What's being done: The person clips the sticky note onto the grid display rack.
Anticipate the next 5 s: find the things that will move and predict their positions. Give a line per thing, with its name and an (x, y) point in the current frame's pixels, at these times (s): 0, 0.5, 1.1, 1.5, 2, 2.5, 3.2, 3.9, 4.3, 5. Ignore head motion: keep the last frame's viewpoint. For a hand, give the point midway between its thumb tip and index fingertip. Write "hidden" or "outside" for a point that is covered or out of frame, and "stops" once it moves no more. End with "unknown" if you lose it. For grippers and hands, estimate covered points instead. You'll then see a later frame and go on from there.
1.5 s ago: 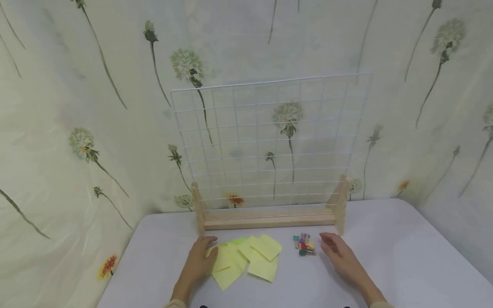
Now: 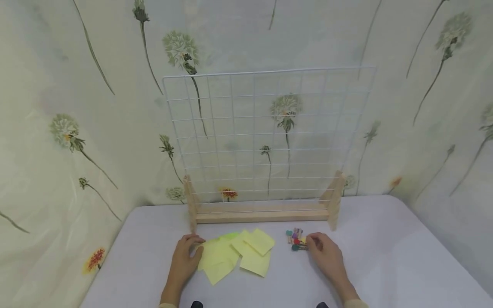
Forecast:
yellow sticky note: (211, 255) (210, 256) (209, 251) (204, 252) (205, 249) (213, 239) (220, 214) (219, 198) (221, 192) (215, 179)
wooden clip with yellow decoration: (303, 242) (304, 241) (306, 238) (311, 235) (309, 235) (308, 234) (307, 231) (306, 217) (301, 204) (293, 185)
left hand: (215, 242) (214, 240) (210, 235) (210, 234) (208, 230) (217, 222) (223, 200) (221, 183) (222, 177) (217, 164)
right hand: (315, 233) (311, 235) (317, 230) (320, 228) (317, 229) (317, 229) (317, 225) (313, 212) (309, 199) (302, 181)

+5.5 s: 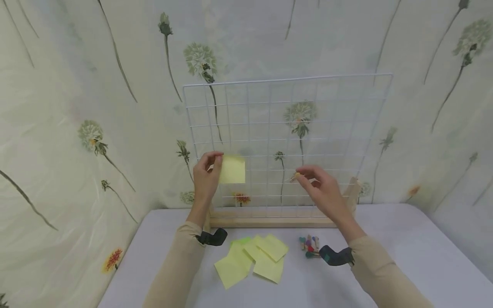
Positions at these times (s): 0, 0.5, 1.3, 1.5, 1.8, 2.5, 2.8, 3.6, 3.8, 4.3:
yellow sticky note: (233, 169) (230, 165) (228, 154) (224, 152) (221, 148) (221, 145) (221, 145) (228, 142) (228, 141) (233, 141)
wooden clip with yellow decoration: (296, 176) (293, 174) (276, 169) (272, 168) (265, 166) (249, 152) (242, 144) (238, 130) (238, 125) (236, 120)
left hand: (233, 155) (231, 149) (225, 140) (222, 139) (218, 135) (220, 132) (221, 132) (225, 130) (226, 130) (231, 129)
right hand: (305, 174) (304, 172) (286, 166) (282, 166) (275, 163) (258, 150) (252, 143) (248, 129) (249, 124) (246, 118)

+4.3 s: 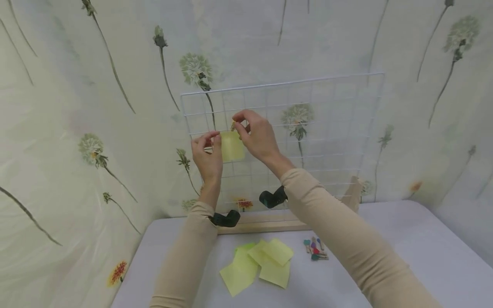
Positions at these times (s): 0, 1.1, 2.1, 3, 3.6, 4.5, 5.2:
right hand: (244, 123) (240, 121) (241, 123) (239, 123) (240, 123) (253, 133) (271, 148)

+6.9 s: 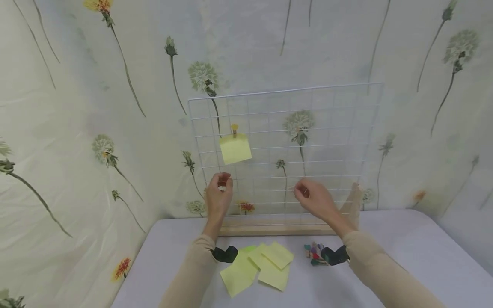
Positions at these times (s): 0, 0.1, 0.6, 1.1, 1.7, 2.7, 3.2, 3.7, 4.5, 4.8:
yellow sticky note: (237, 279) (237, 279) (237, 279) (237, 279) (237, 279) (237, 279) (237, 279) (237, 275) (237, 265) (237, 263)
left hand: (240, 176) (240, 177) (239, 183) (240, 190) (238, 197) (249, 242) (249, 250) (248, 254) (243, 246) (243, 243)
right hand: (302, 190) (305, 192) (310, 203) (319, 217) (328, 232) (334, 240) (333, 246) (334, 247) (328, 253) (328, 253)

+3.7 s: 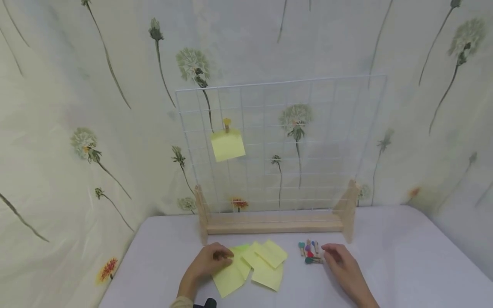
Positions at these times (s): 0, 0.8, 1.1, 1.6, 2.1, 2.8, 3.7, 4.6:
yellow sticky note: (229, 278) (229, 266) (229, 265) (231, 265) (231, 266) (231, 265) (231, 265) (233, 258)
left hand: (242, 254) (236, 245) (236, 243) (237, 243) (237, 243) (237, 244) (237, 243) (235, 237)
right hand: (330, 246) (324, 253) (324, 253) (324, 255) (324, 255) (322, 256) (318, 259) (316, 260)

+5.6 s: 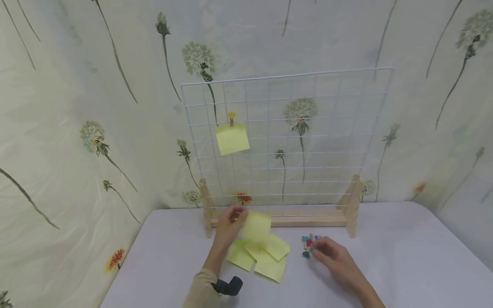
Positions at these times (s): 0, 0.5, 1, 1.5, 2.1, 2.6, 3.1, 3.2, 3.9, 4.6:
yellow sticky note: (257, 227) (262, 214) (267, 202) (269, 191) (274, 181) (276, 175) (276, 169) (276, 168) (275, 163) (274, 159)
wooden clip with teal decoration: (313, 249) (308, 238) (308, 226) (306, 217) (307, 203) (306, 191) (305, 179) (302, 177) (295, 164) (289, 156)
left hand: (256, 208) (260, 198) (266, 186) (266, 177) (271, 167) (273, 161) (272, 156) (272, 155) (271, 152) (270, 147)
right hand: (319, 244) (316, 232) (317, 222) (314, 214) (314, 199) (315, 189) (314, 178) (313, 175) (304, 162) (298, 154)

